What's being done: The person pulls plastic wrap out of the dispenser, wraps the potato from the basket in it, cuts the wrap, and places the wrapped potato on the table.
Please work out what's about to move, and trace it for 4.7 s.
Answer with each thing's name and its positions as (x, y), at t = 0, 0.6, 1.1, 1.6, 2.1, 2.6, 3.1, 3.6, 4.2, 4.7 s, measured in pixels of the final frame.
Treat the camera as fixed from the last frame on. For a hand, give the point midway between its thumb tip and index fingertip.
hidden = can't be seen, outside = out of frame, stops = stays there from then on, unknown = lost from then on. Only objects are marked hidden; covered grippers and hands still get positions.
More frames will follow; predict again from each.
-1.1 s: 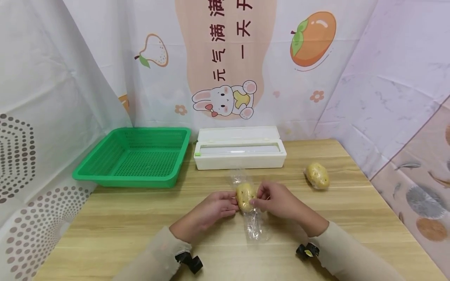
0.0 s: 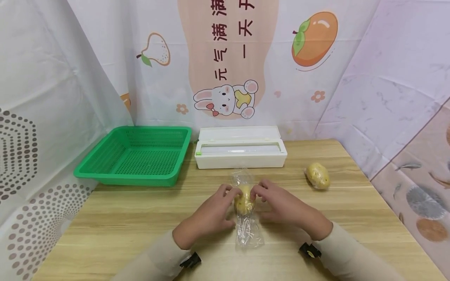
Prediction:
yellow potato in clear plastic wrap: (244, 200) (244, 200) (244, 199) (244, 202) (245, 209) (244, 209) (245, 209) (245, 211) (243, 211) (242, 208)
right hand: (256, 210) (250, 216) (250, 210) (247, 210) (248, 207) (248, 202) (246, 204) (243, 204) (244, 204) (251, 203)

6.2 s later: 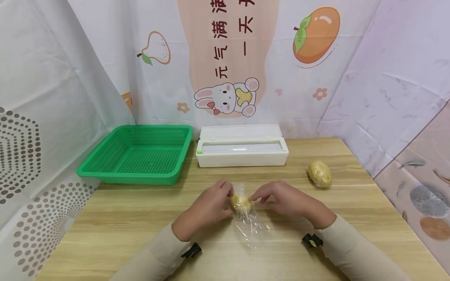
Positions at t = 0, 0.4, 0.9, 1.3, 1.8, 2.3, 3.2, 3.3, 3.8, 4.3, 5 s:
left hand: (230, 206) (230, 209) (235, 213) (240, 218) (240, 208) (237, 204) (242, 199) (242, 199) (241, 204) (240, 198) (241, 196)
right hand: (258, 205) (249, 211) (246, 212) (249, 210) (249, 206) (249, 202) (246, 203) (247, 204) (248, 208) (246, 203) (246, 196)

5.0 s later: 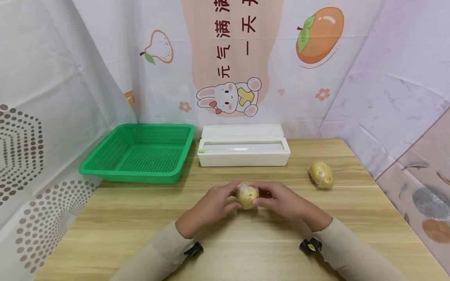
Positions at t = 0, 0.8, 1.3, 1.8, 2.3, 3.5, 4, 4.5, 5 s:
yellow potato in clear plastic wrap: (247, 197) (251, 193) (265, 182) (282, 176) (295, 173) (303, 172) (308, 174) stops
yellow potato in clear plastic wrap: (321, 175) (321, 175) (321, 175) hidden hidden (325, 175) (331, 173) stops
left hand: (242, 196) (245, 190) (259, 180) (276, 175) (289, 172) (297, 170) (301, 172) stops
right hand: (248, 196) (254, 193) (269, 181) (288, 174) (301, 169) (322, 166) (330, 165) stops

